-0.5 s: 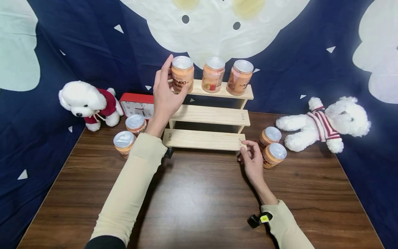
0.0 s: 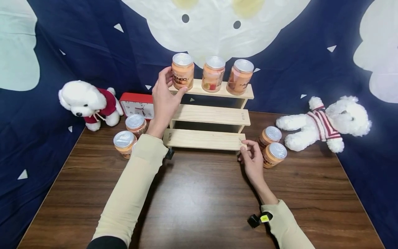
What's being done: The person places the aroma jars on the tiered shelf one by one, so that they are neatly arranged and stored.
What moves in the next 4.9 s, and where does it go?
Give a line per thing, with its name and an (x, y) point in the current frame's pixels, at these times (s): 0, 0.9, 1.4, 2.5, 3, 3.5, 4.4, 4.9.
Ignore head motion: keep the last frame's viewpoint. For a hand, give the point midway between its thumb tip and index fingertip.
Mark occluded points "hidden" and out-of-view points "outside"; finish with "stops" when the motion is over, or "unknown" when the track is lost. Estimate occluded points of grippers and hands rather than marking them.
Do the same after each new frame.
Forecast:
left hand: (174, 77) (171, 80) (170, 92) (158, 121) (150, 129) (145, 134) (141, 147) (141, 153)

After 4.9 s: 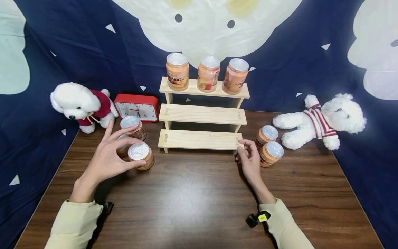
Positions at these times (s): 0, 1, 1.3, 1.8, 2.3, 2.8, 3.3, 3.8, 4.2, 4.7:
orange aroma jar with silver lid: (142, 156) (147, 157) (156, 154) (175, 147) (182, 134) (185, 120) (186, 115) (188, 110) (190, 107) (192, 108)
left hand: (137, 155) (142, 152) (154, 149) (174, 141) (180, 124) (184, 109) (184, 105) (187, 103) (189, 101) (183, 105)

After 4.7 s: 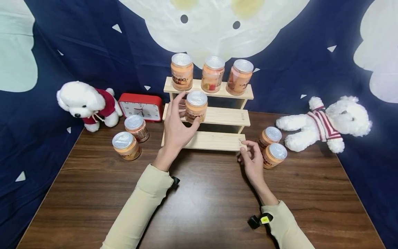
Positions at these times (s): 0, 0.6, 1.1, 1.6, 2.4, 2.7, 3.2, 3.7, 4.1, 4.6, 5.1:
orange aroma jar with silver lid: (196, 108) (219, 107) (230, 107) (237, 107) stops
left hand: (187, 105) (209, 107) (221, 108) (228, 108) (221, 112) (216, 115) (209, 126) (196, 133) (174, 133) (144, 134) (125, 136)

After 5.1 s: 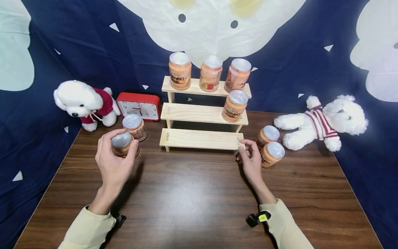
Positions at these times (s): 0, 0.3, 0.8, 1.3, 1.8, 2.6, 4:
orange aroma jar with silver lid: (125, 145) (125, 145) (125, 145) (125, 145) (130, 145) (159, 136) (185, 112)
left hand: (123, 135) (119, 136) (119, 140) (119, 141) (124, 140) (157, 131) (185, 105)

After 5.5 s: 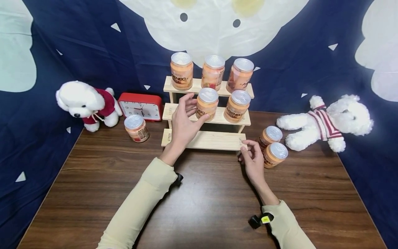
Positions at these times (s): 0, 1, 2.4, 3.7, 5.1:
left hand: (196, 105) (200, 108) (185, 122) (133, 119) (129, 124)

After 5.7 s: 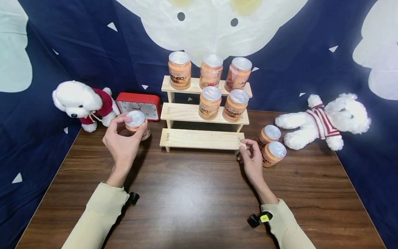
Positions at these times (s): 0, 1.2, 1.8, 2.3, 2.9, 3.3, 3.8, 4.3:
orange aroma jar with silver lid: (138, 125) (159, 112) (169, 108) (176, 102) (179, 101) stops
left hand: (131, 121) (155, 105) (162, 99) (164, 95) (164, 95) (161, 98) (146, 113) (154, 129)

